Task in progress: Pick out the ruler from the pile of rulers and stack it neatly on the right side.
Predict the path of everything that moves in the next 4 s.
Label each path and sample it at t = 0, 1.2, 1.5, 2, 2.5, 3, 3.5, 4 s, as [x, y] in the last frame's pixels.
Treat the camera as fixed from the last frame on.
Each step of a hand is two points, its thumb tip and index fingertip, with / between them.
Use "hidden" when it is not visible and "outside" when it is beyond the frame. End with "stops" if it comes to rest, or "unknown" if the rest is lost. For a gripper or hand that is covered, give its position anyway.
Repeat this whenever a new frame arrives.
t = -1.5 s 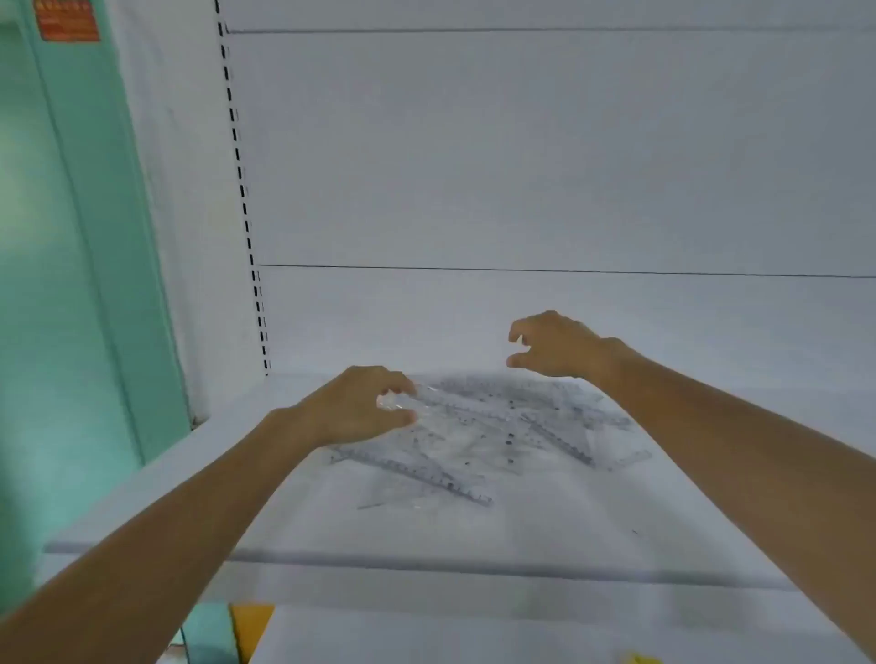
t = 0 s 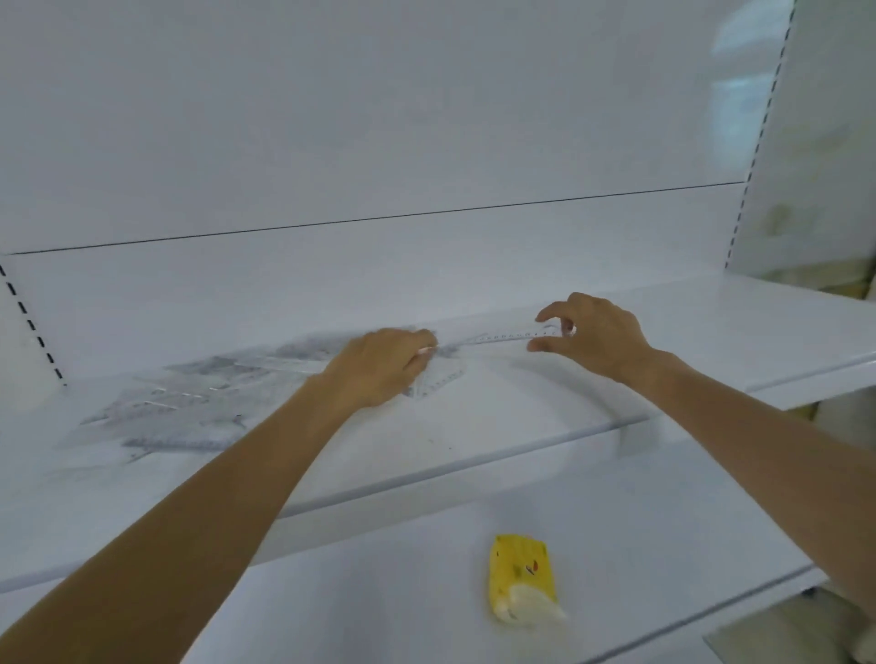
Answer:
clear ruler with dark markings: [509, 335] [763, 279] [741, 297] [748, 305] [762, 304] [805, 294] [805, 294] hidden
clear straight ruler: [435, 355] [766, 269] [770, 268] [804, 262] [796, 263] [840, 274] [846, 278] [843, 283]
left hand: [429, 348]/[431, 352] [722, 290]/[704, 283] [721, 289]/[700, 283] [748, 286]/[726, 287] [735, 287]/[715, 277] [782, 297]/[761, 285] [794, 298]/[773, 289] [707, 307]/[694, 301]
right hand: [526, 339]/[538, 319] [790, 281]/[783, 269] [776, 292]/[760, 281] [783, 301]/[768, 295] [797, 294]/[779, 288] [846, 316]/[812, 309] [845, 316]/[813, 309] [773, 282]/[754, 274]

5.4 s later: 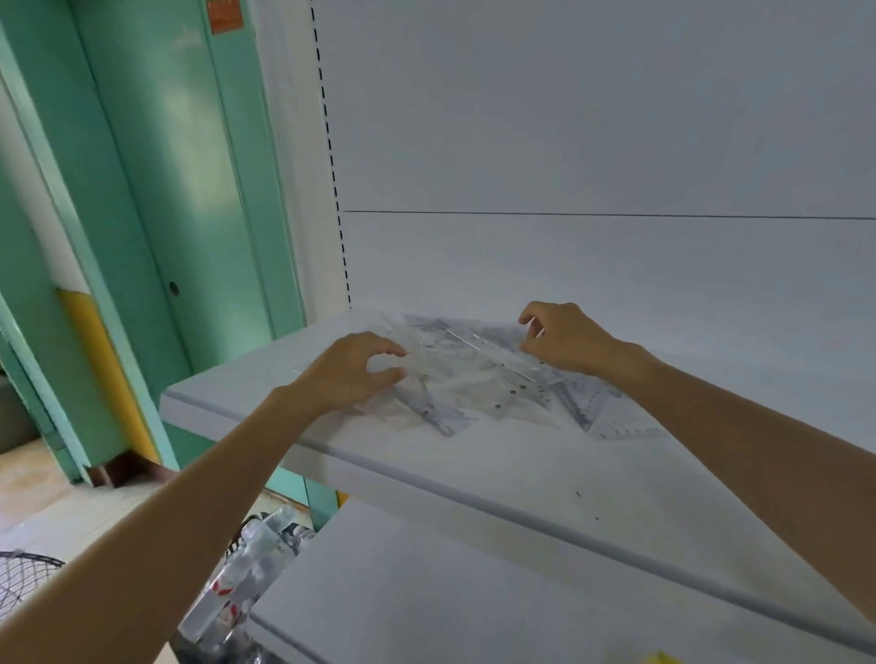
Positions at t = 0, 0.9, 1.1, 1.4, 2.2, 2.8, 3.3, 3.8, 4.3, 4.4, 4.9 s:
clear straight ruler: hidden [384, 348] [380, 350] [354, 357] [282, 363] [507, 342] outside outside outside outside outside
clear straight ruler: hidden hidden hidden hidden [350, 321] [597, 296] outside outside outside outside outside
left hand: [405, 367]/[406, 352] [386, 363]/[380, 349] [379, 357]/[385, 339] [355, 368]/[368, 340] [290, 372]/[297, 350] [488, 347]/[508, 323] outside outside outside outside outside
right hand: [523, 341]/[519, 322] [426, 348]/[435, 336] [435, 345]/[438, 331] [409, 349]/[421, 350] [373, 327]/[378, 326] [638, 315]/[629, 319] outside outside outside outside outside

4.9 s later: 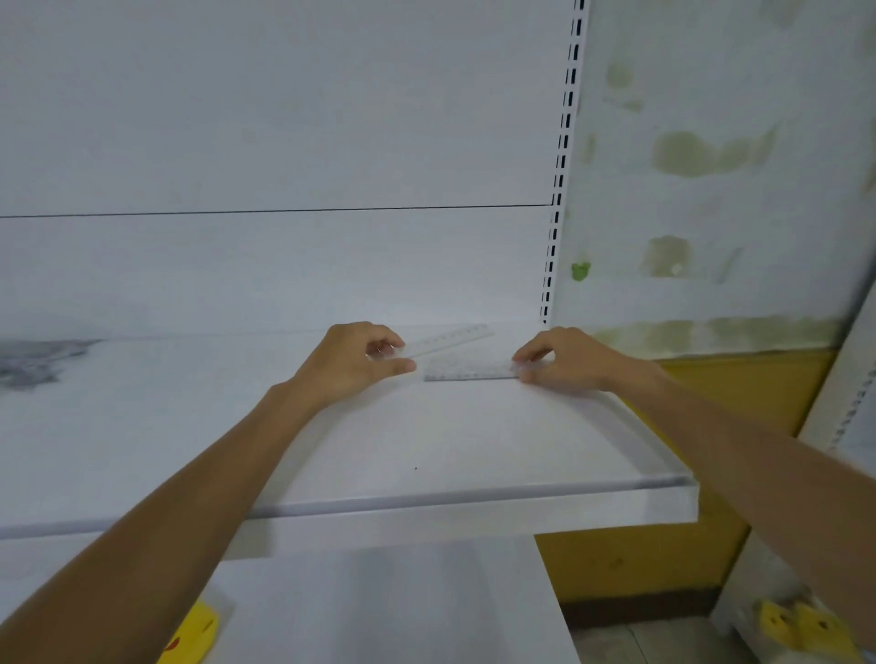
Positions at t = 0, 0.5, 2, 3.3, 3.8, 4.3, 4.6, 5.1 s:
clear straight ruler: [438, 341] [455, 342] [523, 369] stops
clear plastic protractor: hidden hidden hidden outside outside outside outside [77, 372]
clear plastic protractor: hidden hidden hidden outside outside outside outside [173, 362]
left hand: [414, 367]/[405, 350] [433, 363]/[422, 348] [346, 366]/[349, 356] outside outside outside outside [54, 395]/[78, 339]
right hand: [520, 376]/[511, 360] [518, 377]/[499, 371] [408, 367]/[405, 356] outside outside outside outside [159, 383]/[206, 325]

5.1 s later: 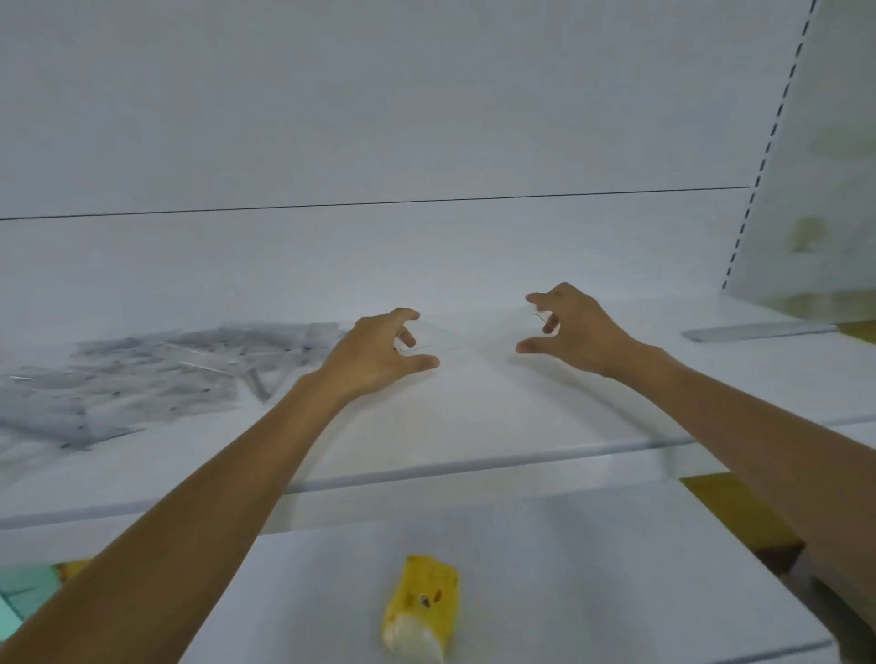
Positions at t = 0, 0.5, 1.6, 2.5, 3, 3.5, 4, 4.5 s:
clear plastic protractor: [438, 340] [558, 335] [637, 333] [639, 341] hidden hidden hidden hidden
clear plastic protractor: [512, 329] [620, 324] [645, 346] hidden hidden hidden hidden hidden
left hand: [439, 358]/[422, 311] [573, 349]/[535, 314] [658, 346]/[615, 318] [643, 342]/[621, 318] [356, 350]/[341, 329] outside outside [55, 421]/[74, 401]
right hand: [514, 346]/[523, 297] [629, 336]/[619, 306] [713, 376]/[685, 368] [709, 377]/[689, 369] [424, 251]/[401, 231] [92, 344]/[80, 319] [156, 295]/[154, 279] [180, 352]/[196, 334]

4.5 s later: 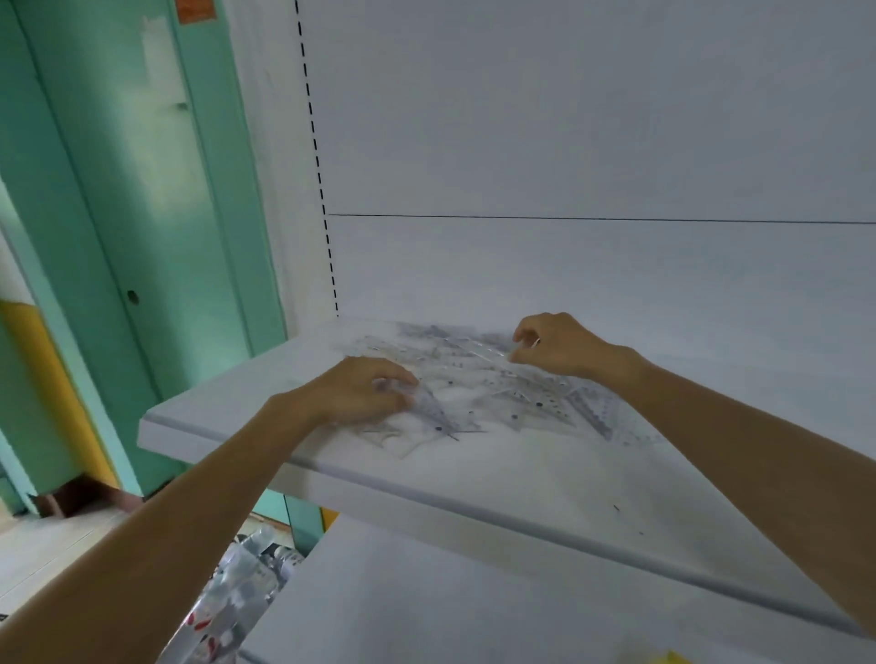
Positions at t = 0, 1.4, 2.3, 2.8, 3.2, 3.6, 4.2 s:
clear ruler with black numbers: [424, 407] [776, 432] outside outside outside outside outside
clear straight ruler: [490, 346] [852, 391] outside outside outside outside outside
left hand: [413, 397]/[421, 381] [727, 423]/[743, 389] outside outside outside outside outside
right hand: [505, 355]/[513, 340] outside outside outside outside outside outside

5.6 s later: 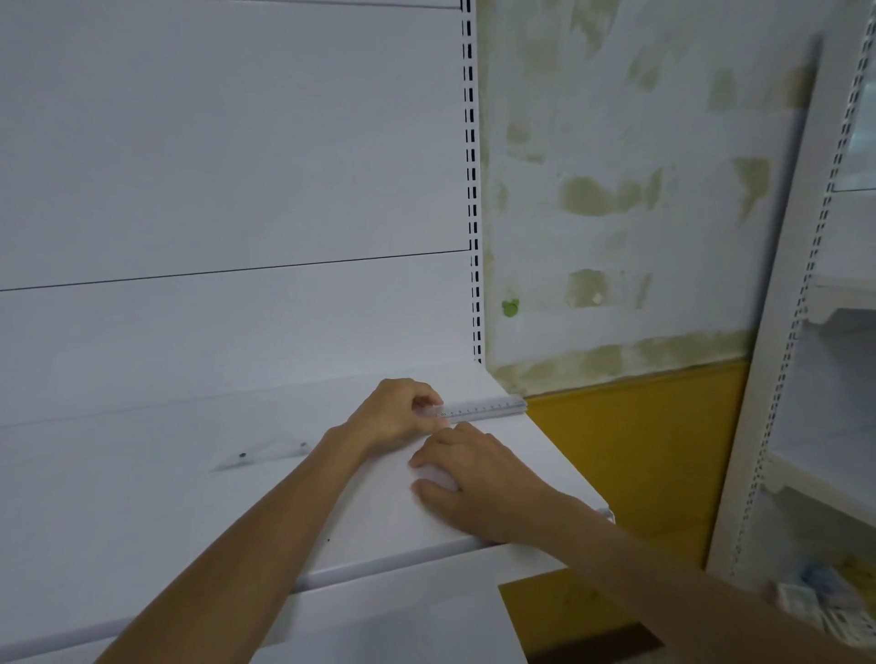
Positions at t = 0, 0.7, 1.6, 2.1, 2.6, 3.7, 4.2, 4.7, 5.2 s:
clear ruler with black numbers: [472, 408] [497, 401] stops
clear plastic set square: hidden hidden hidden outside outside outside outside [7, 464] [123, 446]
clear plastic protractor: hidden hidden hidden outside outside outside outside [199, 439] [277, 438]
left hand: [448, 423]/[444, 405] [36, 465]/[44, 445] outside outside outside outside outside outside/[2, 449] [83, 470]/[113, 437]
right hand: [409, 471]/[404, 448] [119, 387]/[117, 360] outside outside outside outside outside [191, 449]/[223, 417] [273, 442]/[289, 413]

